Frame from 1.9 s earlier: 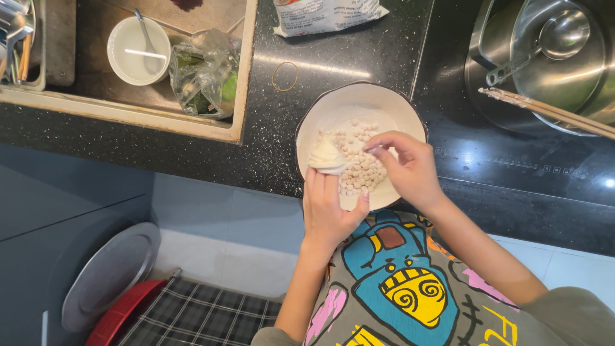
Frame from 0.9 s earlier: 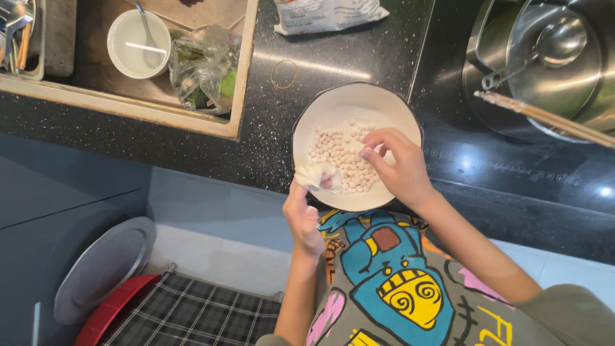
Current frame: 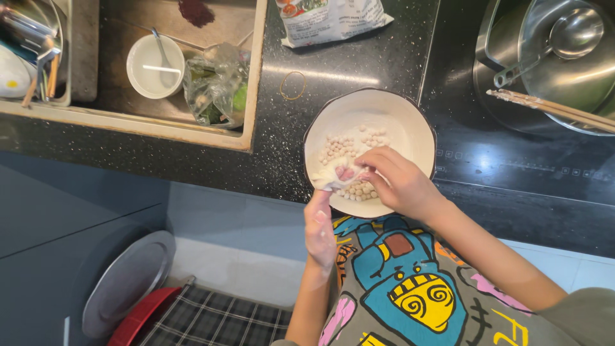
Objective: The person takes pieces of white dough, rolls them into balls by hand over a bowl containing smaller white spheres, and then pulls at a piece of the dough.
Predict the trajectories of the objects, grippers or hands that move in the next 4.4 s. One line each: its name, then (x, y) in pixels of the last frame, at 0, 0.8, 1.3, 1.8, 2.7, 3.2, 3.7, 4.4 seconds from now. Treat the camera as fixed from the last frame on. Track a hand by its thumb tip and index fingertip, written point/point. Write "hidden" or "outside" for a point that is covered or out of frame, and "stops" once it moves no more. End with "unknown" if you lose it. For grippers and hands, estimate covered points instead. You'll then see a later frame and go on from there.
lump of white dough: (335, 174) (332, 172) (312, 173) (348, 181) (324, 188) (323, 182) (334, 174) (322, 153)
left hand: (321, 212)/(340, 170) (339, 216)/(339, 167) (308, 217)/(316, 168) (327, 195)/(355, 191) (316, 188)/(324, 182) (312, 181)/(322, 176) (326, 174)/(335, 172) (308, 192)/(325, 151)
right hand: (367, 180)/(363, 163) (377, 160)/(375, 152) (379, 166)/(379, 165) (379, 186)/(378, 180) (391, 155)/(388, 158) (396, 150)/(387, 145) (383, 157)/(382, 149) (373, 165)/(381, 162)

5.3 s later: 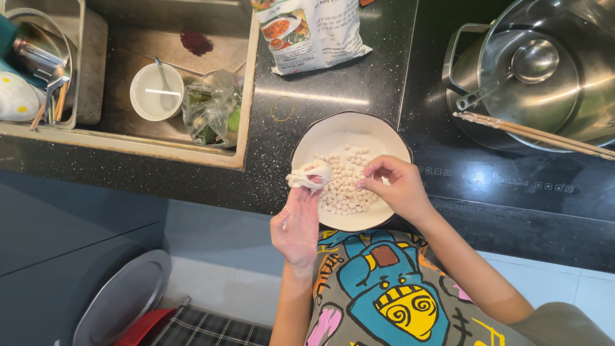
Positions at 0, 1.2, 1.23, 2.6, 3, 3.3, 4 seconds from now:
lump of white dough: (309, 175) (329, 198) (329, 198) (306, 178) (274, 177) (294, 178) (310, 174)
left hand: (284, 212)/(311, 172) (330, 240)/(339, 197) (329, 239)/(339, 196) (304, 215)/(311, 173) (274, 215)/(278, 173) (294, 218)/(301, 173) (311, 213)/(319, 172)
right hand: (361, 184)/(364, 176) (357, 186)/(360, 190) (357, 184)/(360, 190) (367, 161)/(364, 164) (381, 156)/(376, 151) (362, 175)/(369, 168) (352, 192)/(354, 159)

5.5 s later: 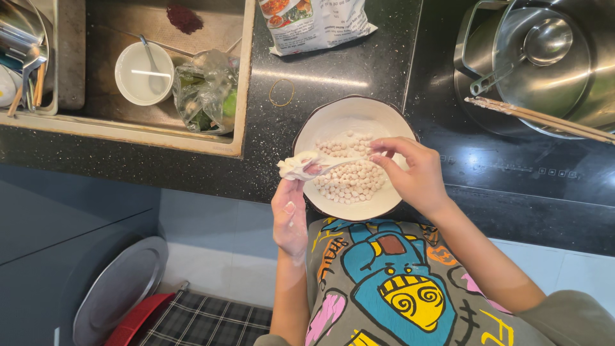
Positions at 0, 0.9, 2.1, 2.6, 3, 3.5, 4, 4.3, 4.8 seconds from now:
lump of white dough: (302, 165) (296, 171) (318, 172) (313, 170) (277, 165) (296, 168) (307, 167) (325, 164) (338, 181)
left hand: (292, 206)/(306, 160) (285, 213)/(298, 167) (311, 212)/(325, 169) (303, 208)/(318, 165) (267, 211)/(272, 159) (289, 210)/(295, 161) (298, 209)/(306, 161) (310, 207)/(330, 159) (313, 219)/(344, 176)
right hand: (375, 159)/(375, 145) (365, 164)/(371, 161) (373, 167)/(371, 160) (376, 164)/(376, 163) (387, 153)/(381, 152) (365, 169)/(381, 159) (364, 167)/(364, 159) (358, 179)/(361, 160) (353, 182)/(349, 160)

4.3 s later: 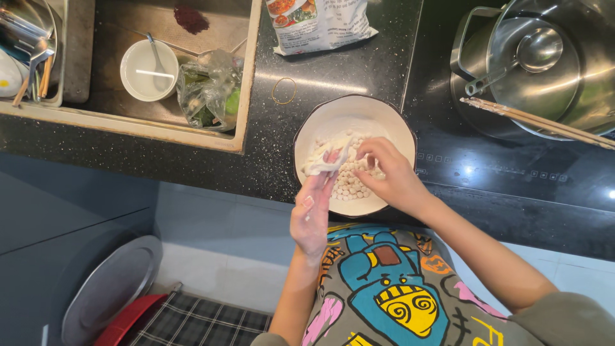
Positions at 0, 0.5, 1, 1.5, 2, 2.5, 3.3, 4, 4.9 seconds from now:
lump of white dough: (325, 159) (337, 177) (348, 182) (353, 184) (331, 178) (359, 183) (331, 182) (355, 171) (352, 201)
left hand: (309, 200)/(329, 155) (312, 213)/(343, 173) (321, 195)/(345, 200) (333, 197)/(319, 169) (324, 162)/(325, 179) (342, 181)/(351, 174) (334, 176)/(336, 168) (312, 201)/(337, 159) (351, 220)/(353, 155)
right hand: (357, 176)/(360, 157) (352, 178)/(348, 156) (372, 161)/(369, 142) (381, 173)/(365, 169) (394, 169)/(359, 149) (363, 144)/(353, 120) (425, 141)/(370, 109) (346, 167)/(351, 135) (356, 167)/(342, 179)

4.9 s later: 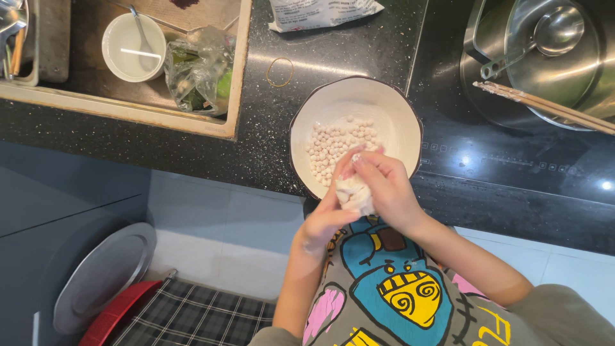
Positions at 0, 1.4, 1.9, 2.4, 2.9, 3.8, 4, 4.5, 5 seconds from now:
lump of white dough: (354, 194) (375, 187) (387, 146) (396, 132) (376, 127) (356, 124) (353, 127) (340, 136) (329, 143)
pile of small white dough balls: (334, 146) (334, 146) (334, 146) (346, 145) (358, 148) (352, 149) (341, 168) (342, 175) (345, 173)
left hand: (354, 214)/(355, 146) (390, 198)/(350, 151) (328, 161)/(315, 131) (379, 168)/(371, 155) (374, 166)/(356, 143) (380, 155)/(333, 135) (412, 170)/(392, 134) (410, 178)/(397, 137) (411, 178)/(400, 141)
right hand: (358, 158)/(342, 171) (464, 108)/(425, 56) (377, 166)/(381, 128) (387, 149)/(393, 114) (377, 142)/(371, 118) (356, 138)/(354, 113) (354, 141)/(349, 114) (329, 165)/(322, 157) (329, 149)/(339, 124)

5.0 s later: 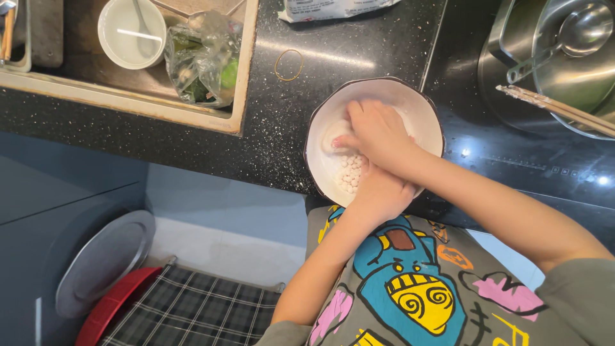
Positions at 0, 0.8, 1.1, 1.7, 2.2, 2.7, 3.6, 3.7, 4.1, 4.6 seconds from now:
lump of white dough: (336, 136) (334, 145) (330, 132) (328, 126) (345, 140) (360, 154) (356, 152) (352, 158) (366, 147) (361, 152)
pile of small white dough balls: (354, 171) (372, 152) (352, 165) (369, 147) (352, 162) (359, 156) (399, 121) stops
left hand: (421, 177)/(411, 137) (415, 172)/(409, 135) (416, 180)/(406, 140) (416, 176)/(402, 135) (417, 194)/(408, 166) (414, 196)/(408, 175) (325, 149)/(337, 131) (320, 132)/(362, 130) (326, 144)/(354, 124) (354, 161)/(351, 139)
right hand: (336, 143)/(347, 117) (338, 172)/(342, 145) (323, 151)/(344, 120) (326, 145)/(332, 118) (364, 150)/(352, 133) (365, 158)/(350, 153) (371, 137)/(368, 138) (363, 140)/(365, 153) (361, 147)/(373, 130) (364, 117)/(376, 146)

